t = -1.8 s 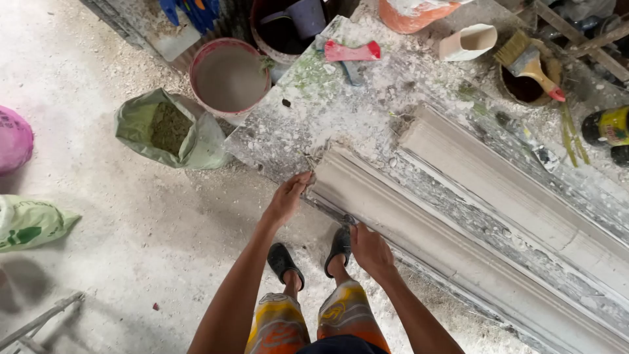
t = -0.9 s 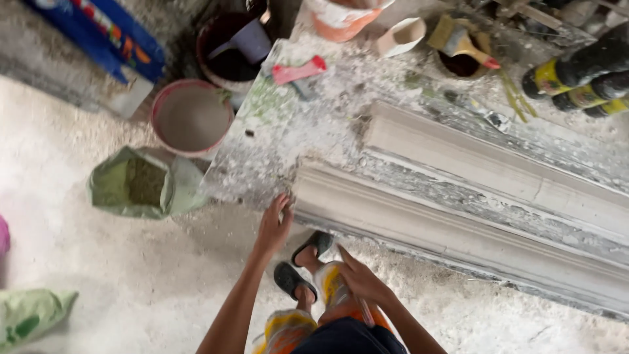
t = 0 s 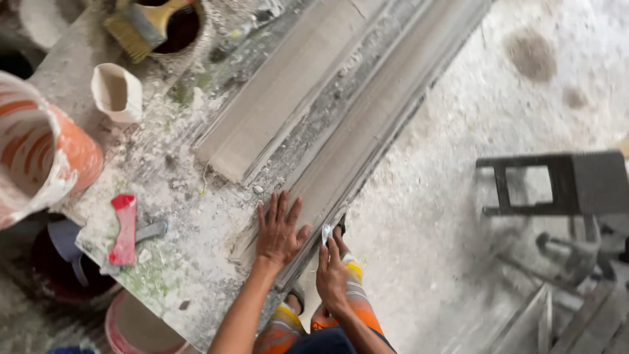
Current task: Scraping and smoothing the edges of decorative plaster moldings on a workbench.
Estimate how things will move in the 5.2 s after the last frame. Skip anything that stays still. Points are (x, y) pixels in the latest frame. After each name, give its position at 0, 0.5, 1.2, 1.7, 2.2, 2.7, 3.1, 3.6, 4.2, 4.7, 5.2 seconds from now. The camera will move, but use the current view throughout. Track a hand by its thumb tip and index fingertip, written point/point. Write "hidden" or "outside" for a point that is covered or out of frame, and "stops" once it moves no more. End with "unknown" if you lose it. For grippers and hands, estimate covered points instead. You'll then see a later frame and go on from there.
small metal scraper with red handle: (327, 251) (317, 254) (370, 182) (401, 154) (420, 122) (437, 95) (478, 39) (502, 8) (495, 11) outside outside
left hand: (308, 226)/(298, 196) (309, 227)/(300, 197) (302, 229)/(293, 201) (317, 207)/(308, 180) (390, 110)/(382, 87) (389, 111)/(386, 85) (385, 114)/(383, 87) unknown
right hand: (324, 249)/(331, 237) (315, 253)/(325, 243) (368, 178)/(362, 178) (405, 136)/(396, 136) (417, 111)/(414, 111) (444, 76)/(436, 76) (478, 23)/(468, 36) outside outside outside outside

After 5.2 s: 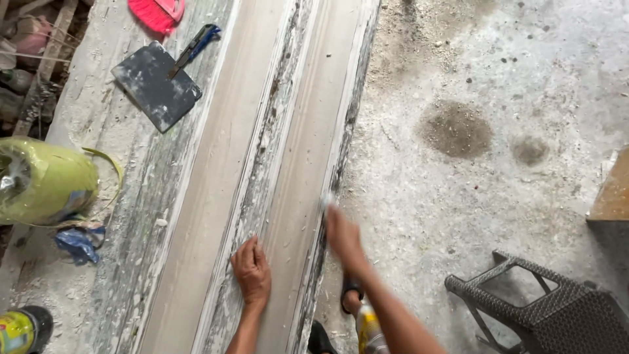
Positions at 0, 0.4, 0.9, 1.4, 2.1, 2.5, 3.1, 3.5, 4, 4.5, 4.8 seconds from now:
small metal scraper with red handle: (336, 228) (340, 206) (358, 144) (366, 86) outside (357, 52) (374, 11) outside outside outside outside
left hand: (260, 247)/(256, 237) (256, 248)/(251, 245) (276, 234)/(271, 232) (334, 126)/(329, 117) (364, 115)/(366, 101) (335, 47)/(322, 30) (337, 39)/(325, 21) (339, 40)/(326, 23) (340, 46)/(327, 32) outside outside
right hand: (331, 208)/(324, 210) (336, 181)/(333, 174) (351, 117)/(345, 115) (359, 63)/(358, 65) outside (355, 24)/(358, 30) outside outside outside outside outside

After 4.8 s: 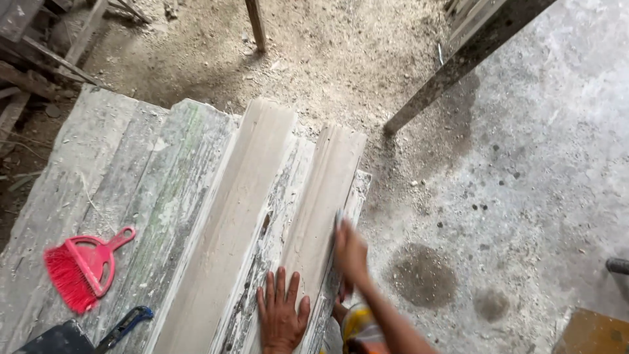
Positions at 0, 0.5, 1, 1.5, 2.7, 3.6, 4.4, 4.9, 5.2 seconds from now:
small metal scraper with red handle: (342, 253) (371, 178) (372, 166) (336, 262) (315, 334) (329, 314) (332, 333) (318, 351) (318, 335)
right hand: (344, 218)/(342, 227) (365, 159)/(361, 170) (366, 148)/(361, 160) (331, 243)/(332, 236) (321, 295)/(314, 297) (330, 288)/(323, 300) (341, 307)/(331, 309) (317, 322)/(322, 314) (312, 306)/(318, 302)

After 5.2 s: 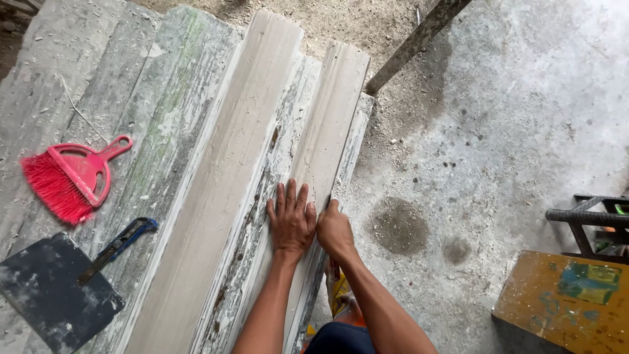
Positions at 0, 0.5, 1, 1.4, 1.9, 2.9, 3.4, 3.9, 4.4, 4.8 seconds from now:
small metal scraper with red handle: (331, 240) (346, 200) (358, 156) (356, 218) (345, 182) (375, 116) (333, 219) (333, 216) (354, 155) (392, 70)
left hand: (311, 205)/(304, 185) (309, 206)/(305, 187) (311, 205)/(306, 186) (311, 205)/(305, 186) (310, 205)/(305, 185) (312, 202)/(305, 184) (312, 204)/(307, 185) (311, 204)/(305, 185) (311, 206)/(305, 188) (303, 212)/(297, 197)
right hand: (326, 213)/(329, 212) (342, 171)/(339, 178) (353, 129)/(353, 139) (358, 184)/(351, 184) (353, 165)/(344, 168) (376, 120)/(367, 128) (334, 193)/(338, 184) (334, 188)/(342, 177) (358, 119)/(358, 120) (386, 49)/(380, 56)

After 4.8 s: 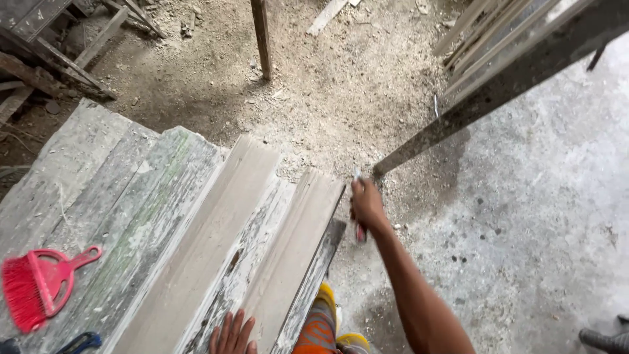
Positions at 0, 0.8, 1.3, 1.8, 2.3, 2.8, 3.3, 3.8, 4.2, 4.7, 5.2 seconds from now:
small metal scraper with red handle: (359, 205) (359, 184) (357, 172) (364, 173) (340, 159) (331, 146) (315, 168) (330, 157) (317, 160) (311, 168) (285, 210)
left hand: (252, 336)/(251, 316) (344, 191)/(305, 170) (348, 188)/(305, 170) (344, 185)/(306, 170) (291, 221)/(259, 231) (257, 293)/(235, 302) (252, 291)/(231, 301) (251, 296)/(243, 333) (248, 302)/(251, 343) (252, 306)/(250, 344) (254, 308)/(253, 344)
right hand: (353, 186)/(350, 187) (352, 181)/(343, 184) (346, 165)/(340, 173) (350, 167)/(346, 177) (339, 160)/(328, 159) (334, 160)/(322, 159) (313, 172)/(311, 168) (339, 154)/(331, 153) (320, 163)/(309, 165) (312, 176)/(302, 182) (291, 217)/(283, 220)

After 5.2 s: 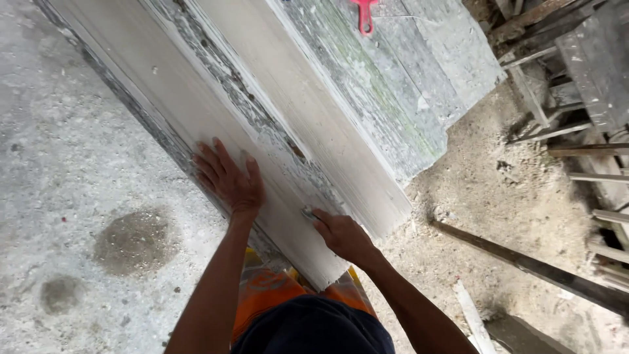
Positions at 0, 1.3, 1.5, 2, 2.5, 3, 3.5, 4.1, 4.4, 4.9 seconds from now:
small metal scraper with red handle: (326, 224) (314, 216) (370, 249) (388, 231) (363, 234) (324, 206) (324, 202) (340, 240) (315, 211) (321, 232)
right hand: (319, 229)/(316, 215) (303, 212)/(301, 199) (347, 224)/(345, 208) (400, 228)/(368, 222) (361, 244)/(354, 222) (325, 216)/(318, 195) (327, 209)/(314, 188) (326, 239)/(329, 228) (297, 205)/(300, 195) (296, 210)/(297, 198)

